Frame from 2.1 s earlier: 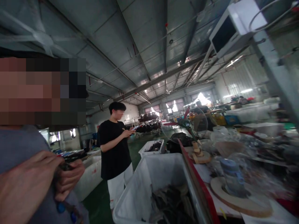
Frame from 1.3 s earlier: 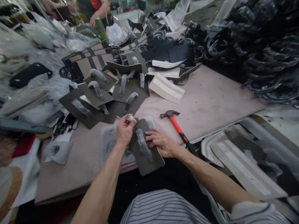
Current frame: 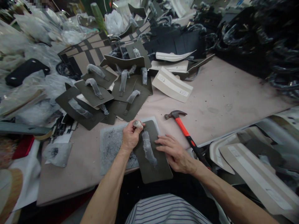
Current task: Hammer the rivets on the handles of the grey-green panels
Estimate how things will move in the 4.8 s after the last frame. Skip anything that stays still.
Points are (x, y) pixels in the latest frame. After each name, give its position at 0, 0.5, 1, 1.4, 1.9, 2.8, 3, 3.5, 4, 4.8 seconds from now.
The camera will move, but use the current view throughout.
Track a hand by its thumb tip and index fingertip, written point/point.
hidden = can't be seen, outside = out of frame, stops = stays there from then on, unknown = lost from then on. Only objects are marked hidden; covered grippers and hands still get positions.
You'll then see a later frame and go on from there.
claw hammer with red and black handle: (185, 133) (186, 136) (172, 129) (168, 135) (179, 122) (185, 132) (185, 132) (185, 132) (183, 129) (199, 113)
metal rivet punch: (137, 124) (141, 127) (141, 126) (142, 128) (141, 126) (112, 116) (122, 122) (139, 121) (141, 120) (146, 123)
grey-green panel with wrapped handle: (151, 152) (150, 154) (150, 153) (150, 154) (149, 153) (141, 147) (155, 147) stops
left hand: (142, 126)/(141, 123) (144, 129)/(145, 127) (143, 129)/(146, 128) (143, 130)/(146, 130) (144, 129)/(146, 129) (123, 117)/(121, 115) (129, 123)/(127, 120) (145, 122)/(142, 119) (147, 123)/(145, 120) (148, 127)/(151, 125)
right hand: (167, 154)/(157, 151) (183, 141)/(185, 141) (169, 134)/(176, 138) (168, 137)/(175, 142) (177, 126)/(181, 133) (152, 142)/(152, 138) (148, 144)/(153, 131) (162, 135)/(166, 127) (182, 132)/(184, 130) (188, 121)/(187, 127)

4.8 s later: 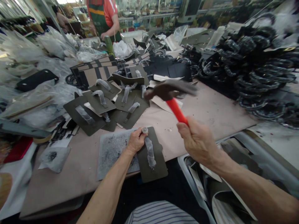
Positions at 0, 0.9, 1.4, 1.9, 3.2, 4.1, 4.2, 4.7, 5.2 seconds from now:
claw hammer with red and black handle: (184, 121) (170, 135) (171, 135) (171, 135) (171, 135) (171, 135) (171, 135) (173, 138) (173, 137)
metal rivet punch: (144, 131) (144, 133) (134, 122) (120, 134) (123, 129) (124, 129) (130, 129) (138, 132) (141, 133)
grey-green panel with wrapped handle: (151, 154) (150, 148) (150, 155) (159, 157) hidden hidden hidden hidden hidden
grey-green panel with wrapped handle: (164, 103) (164, 103) (164, 103) (164, 103) (162, 98) (149, 159) stops
left hand: (146, 134)/(148, 133) (146, 134)/(148, 133) (139, 124)/(138, 123) (126, 132)/(125, 132) (128, 131)/(125, 130) (131, 131)/(128, 127) (136, 132)/(134, 127) (142, 133)/(141, 132) (144, 135)/(145, 134)
right hand: (176, 127)/(177, 132) (168, 137)/(167, 133) (148, 152)/(148, 146) (151, 134)/(151, 137) (159, 105)/(163, 93) (157, 159)/(149, 153) (157, 159)/(149, 152) (172, 142)/(170, 135) (167, 136)/(169, 139)

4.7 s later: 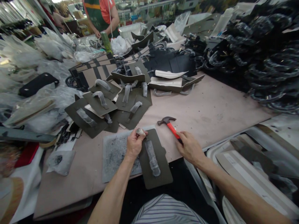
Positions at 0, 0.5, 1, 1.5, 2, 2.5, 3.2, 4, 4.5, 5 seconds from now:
claw hammer with red and black handle: (178, 138) (178, 137) (191, 125) (177, 141) (182, 139) (182, 139) (182, 139) (182, 139) (185, 144) (185, 138)
metal rivet punch: (140, 132) (144, 133) (145, 132) (146, 135) (144, 134) (115, 127) (144, 133) (148, 133) (151, 135) (152, 138)
grey-green panel with wrapped handle: (154, 159) (154, 159) (153, 158) (154, 161) (154, 160) (154, 148) (158, 160) (159, 159) (159, 162) (160, 164)
left hand: (145, 133)/(144, 132) (147, 136)/(148, 134) (147, 136)/(149, 135) (147, 137)/(149, 136) (148, 137)/(149, 135) (123, 128)/(121, 125) (149, 134)/(147, 131) (152, 137)/(153, 135) (153, 139)/(156, 137) (153, 140)/(155, 138)
right hand: (177, 141)/(175, 134) (172, 135)/(173, 139) (182, 132)/(183, 138) (175, 143)/(181, 147) (161, 154)/(153, 147) (158, 144)/(158, 142) (149, 151)/(152, 141) (152, 156)/(152, 147) (180, 142)/(180, 141) (181, 141)/(187, 146)

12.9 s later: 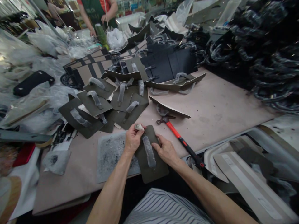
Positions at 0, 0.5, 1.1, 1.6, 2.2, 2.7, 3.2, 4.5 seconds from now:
claw hammer with red and black handle: (178, 136) (178, 136) (178, 135) (174, 135) (166, 135) (173, 128) (176, 139) (176, 139)
left hand: (145, 129)/(142, 125) (143, 130)/(141, 127) (143, 130)/(141, 127) (145, 133)/(145, 131) (145, 134)/(147, 133) (145, 134)/(147, 131) (145, 135)/(147, 130) (144, 132)/(142, 129)
right hand: (154, 143)/(155, 135) (154, 143)/(156, 136) (176, 135)/(179, 131) (172, 133)/(173, 141) (167, 133)/(173, 137) (170, 131)/(175, 137) (150, 163)/(146, 162) (145, 153)/(146, 143)

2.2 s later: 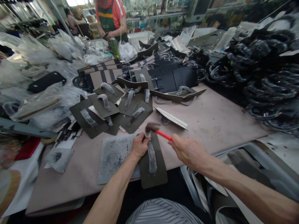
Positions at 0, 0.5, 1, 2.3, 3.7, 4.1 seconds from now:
claw hammer with red and black handle: (172, 139) (177, 135) (179, 145) (179, 145) (178, 146) (188, 145)
grey-green panel with wrapped handle: (152, 159) (152, 159) (152, 160) (156, 161) stops
right hand: (173, 137)/(178, 142) (174, 137)/(179, 144) (154, 167)/(150, 165) (149, 156)/(150, 147) (176, 148)/(181, 153) (179, 148)/(180, 153)

